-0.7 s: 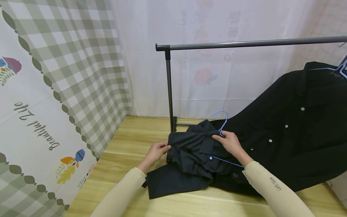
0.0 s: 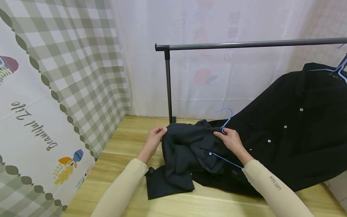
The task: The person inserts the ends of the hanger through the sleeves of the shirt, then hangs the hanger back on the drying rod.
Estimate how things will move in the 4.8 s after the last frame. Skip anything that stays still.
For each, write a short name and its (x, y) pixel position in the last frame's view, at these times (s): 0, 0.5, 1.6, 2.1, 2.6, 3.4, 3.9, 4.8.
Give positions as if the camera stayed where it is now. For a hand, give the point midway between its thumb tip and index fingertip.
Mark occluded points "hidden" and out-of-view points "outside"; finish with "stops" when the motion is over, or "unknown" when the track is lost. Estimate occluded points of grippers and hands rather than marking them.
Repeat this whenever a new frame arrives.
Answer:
dark navy button-up shirt: (188, 153) (188, 154) (186, 149) (185, 147) (185, 147) (185, 147) (181, 146) (185, 147)
blue wire hanger: (223, 135) (222, 136) (223, 136) (223, 136) (222, 137) (222, 137) (222, 137) (214, 132)
left hand: (170, 131) (164, 154) (140, 148) (132, 136) (150, 140) (131, 156) unknown
right hand: (223, 136) (223, 138) (224, 138) (224, 139) (224, 139) (223, 139) (223, 139) (216, 134)

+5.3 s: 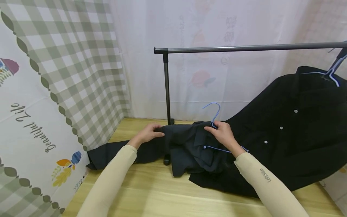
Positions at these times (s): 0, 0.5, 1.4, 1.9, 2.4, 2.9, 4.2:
dark navy button-up shirt: (182, 147) (181, 148) (181, 155) (178, 151) (178, 150) stops
blue wire hanger: (213, 130) (211, 129) (193, 130) (180, 124) (177, 118) (173, 117) (166, 123)
left hand: (167, 130) (155, 135) (184, 130) (174, 124) (172, 123) (168, 123) (165, 125)
right hand: (215, 130) (212, 130) (197, 131) (218, 129) (204, 140) (218, 133) (218, 134)

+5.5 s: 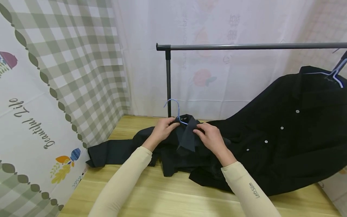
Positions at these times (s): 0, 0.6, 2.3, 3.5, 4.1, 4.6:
dark navy button-up shirt: (179, 149) (183, 148) (184, 141) (207, 142) (216, 139) (213, 141)
blue wire hanger: (181, 122) (195, 121) (167, 105) (239, 115) (264, 115) (265, 116)
left hand: (182, 124) (168, 123) (162, 109) (171, 133) (180, 145) (151, 116)
right hand: (200, 129) (209, 126) unknown

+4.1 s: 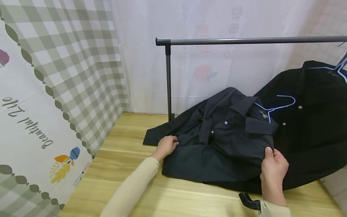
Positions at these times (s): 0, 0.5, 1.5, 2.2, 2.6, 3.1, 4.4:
dark navy button-up shirt: (217, 136) (215, 138) (218, 135) (218, 133) (220, 134) (212, 138) (201, 135)
blue wire hanger: (267, 112) (268, 113) (266, 109) (266, 105) (268, 108) (268, 109) (226, 82)
left hand: (180, 142) (151, 114) (153, 142) (187, 149) (174, 130) (128, 119) (174, 98)
right hand: (271, 149) (271, 149) (273, 146) (274, 144) (277, 145) (275, 146) (250, 122)

